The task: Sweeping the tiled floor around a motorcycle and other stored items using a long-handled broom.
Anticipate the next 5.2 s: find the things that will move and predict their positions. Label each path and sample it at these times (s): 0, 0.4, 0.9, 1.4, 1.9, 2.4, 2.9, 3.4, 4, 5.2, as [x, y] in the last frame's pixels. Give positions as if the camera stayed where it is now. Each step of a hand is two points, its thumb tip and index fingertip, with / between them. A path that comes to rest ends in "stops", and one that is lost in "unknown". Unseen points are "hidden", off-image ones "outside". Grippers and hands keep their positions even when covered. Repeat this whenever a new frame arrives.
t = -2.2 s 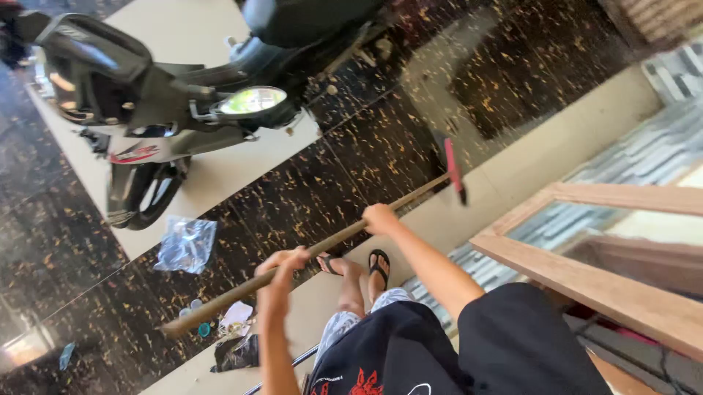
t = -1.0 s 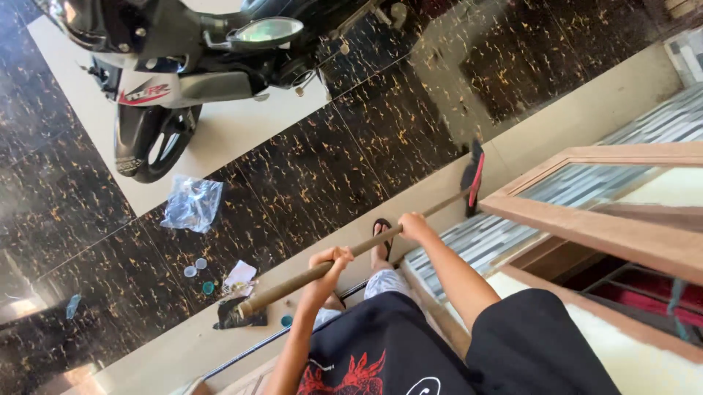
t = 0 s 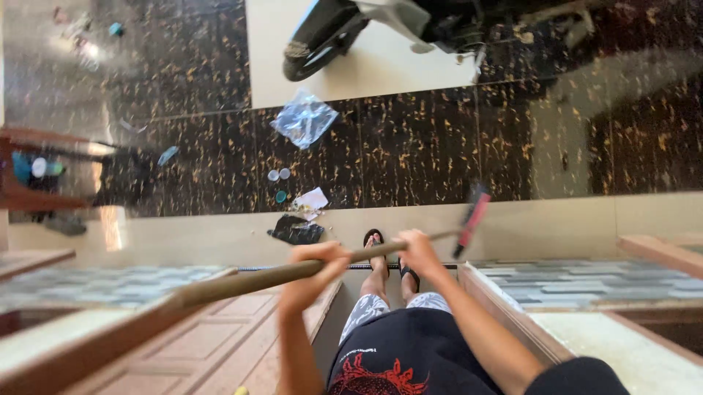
long-handled broom with red head: [357, 256] [358, 247] [373, 241] [306, 267] [326, 267] [318, 253] [303, 255] [243, 293] [218, 331] [217, 311]
left hand: [345, 262]/[347, 262] [360, 252]/[358, 260] [357, 244]/[359, 249] [295, 278]/[282, 292] [304, 283]/[287, 297] [321, 257]/[314, 269] [268, 244]/[279, 264] [213, 288]/[223, 301] [178, 346]/[186, 360] [172, 328]/[184, 333]
right hand: [396, 249]/[396, 245] [365, 231]/[369, 230] [403, 227]/[408, 225] [318, 249]/[319, 250] [356, 245]/[359, 244] [331, 245]/[333, 243] [328, 242]/[329, 242] [253, 268]/[253, 274] [262, 305]/[274, 294] [248, 280]/[250, 281]

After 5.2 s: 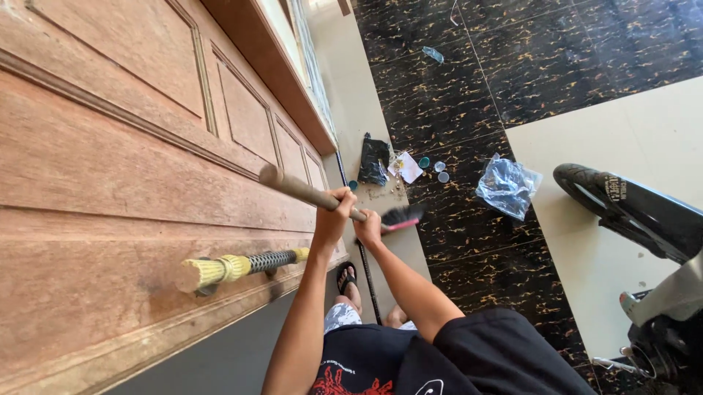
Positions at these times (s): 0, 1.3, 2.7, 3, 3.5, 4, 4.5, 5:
long-handled broom with red head: [343, 208] [434, 185] outside outside outside outside outside outside
left hand: [352, 194]/[348, 209] [449, 161]/[438, 186] outside outside outside outside outside outside
right hand: [358, 216]/[357, 218] [428, 173]/[446, 180] [261, 2]/[278, 3] outside outside outside outside outside

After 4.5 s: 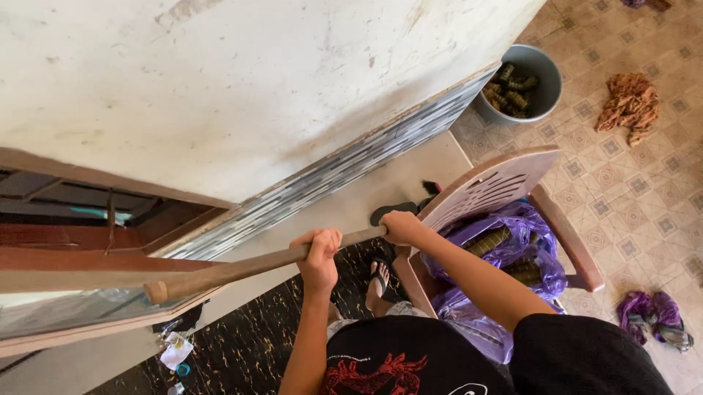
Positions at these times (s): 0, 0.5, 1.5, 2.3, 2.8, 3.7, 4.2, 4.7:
long-handled broom with red head: [319, 249] [342, 248] [345, 239] [385, 234] [339, 276] [327, 257] [338, 237] [310, 262]
left hand: [328, 234]/[324, 257] [352, 230]/[343, 249] [354, 232]/[341, 251] [394, 229]/[389, 245] [341, 279]/[339, 288] [331, 260]/[328, 270] [332, 235]/[333, 248] [299, 269]/[300, 276]
right hand: [385, 233]/[387, 232] [382, 224]/[378, 222] [389, 239]/[392, 236] [421, 220]/[421, 215] [357, 247]/[365, 247] [363, 226]/[374, 225] [375, 215]/[379, 214] [325, 237]/[335, 237]

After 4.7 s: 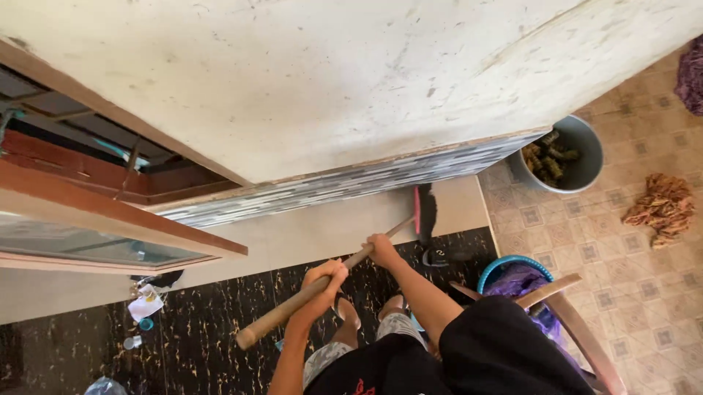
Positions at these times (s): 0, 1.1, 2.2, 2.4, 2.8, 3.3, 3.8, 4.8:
long-handled broom with red head: [346, 266] [283, 294] [290, 306] [278, 322] [255, 356] [273, 377] [266, 383] outside
left hand: [345, 271]/[343, 277] [271, 304]/[269, 319] [278, 317]/[277, 332] [263, 337]/[263, 350] [224, 389]/outside outside outside outside
right hand: [361, 245]/[370, 248] [310, 263]/[318, 264] [331, 269]/[332, 271] [315, 281]/[317, 282] [296, 304]/[292, 304] [302, 324]/[303, 321] [285, 333]/[286, 333] outside

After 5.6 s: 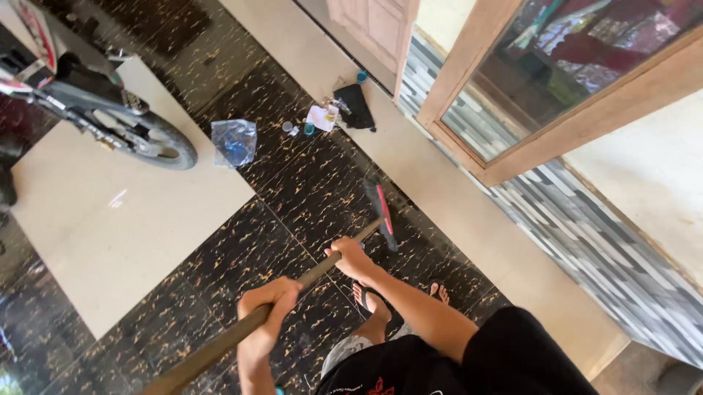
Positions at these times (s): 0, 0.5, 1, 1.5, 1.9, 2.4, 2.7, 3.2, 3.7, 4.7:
long-handled broom with red head: [304, 281] [392, 274] [278, 296] [327, 288] [236, 275] [293, 149] [307, 121] [256, 125] [284, 134] [229, 183]
left hand: [293, 289]/[288, 304] [390, 278]/[387, 282] [279, 307]/[271, 321] [310, 302]/[305, 312] [212, 281]/[216, 289] [272, 137]/[273, 149] [293, 88]/[297, 97] [237, 89]/[243, 92] [260, 107]/[263, 111] [196, 156]/[203, 157]
right hand: [328, 254]/[338, 262] [423, 254]/[428, 261] [292, 272]/[299, 276] [356, 251]/[361, 256] [266, 253]/[273, 257] [317, 126]/[330, 126] [327, 106]/[337, 102] [282, 126]/[288, 128] [307, 129]/[309, 129] [255, 180]/[260, 181]

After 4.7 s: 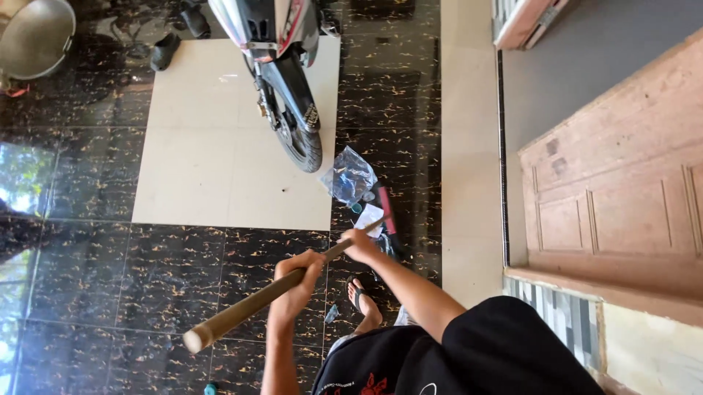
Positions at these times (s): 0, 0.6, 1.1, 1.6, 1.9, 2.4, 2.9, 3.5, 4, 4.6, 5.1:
long-handled broom with red head: [321, 259] [344, 252] [248, 301] [373, 261] [306, 281] [332, 296] [330, 311] [351, 336] [297, 343] [355, 354] [296, 345]
left hand: [319, 261]/[324, 267] [335, 268]/[333, 275] [225, 310]/[228, 307] [360, 272]/[360, 275] [297, 289]/[301, 288] [322, 304]/[322, 310] [326, 322]/[321, 326] [336, 364]/[338, 369] [290, 378]/[286, 373] [342, 388]/[350, 379] [295, 386]/outside
right hand: [339, 242]/[343, 246] [364, 218]/[369, 218] [279, 276]/[288, 281] [397, 239]/[401, 242] [330, 258]/[331, 264] [375, 273]/[377, 278] [354, 282]/[360, 286] [389, 302]/[392, 305] [327, 304]/[327, 309] [401, 330]/[400, 332] [322, 306]/[327, 313]

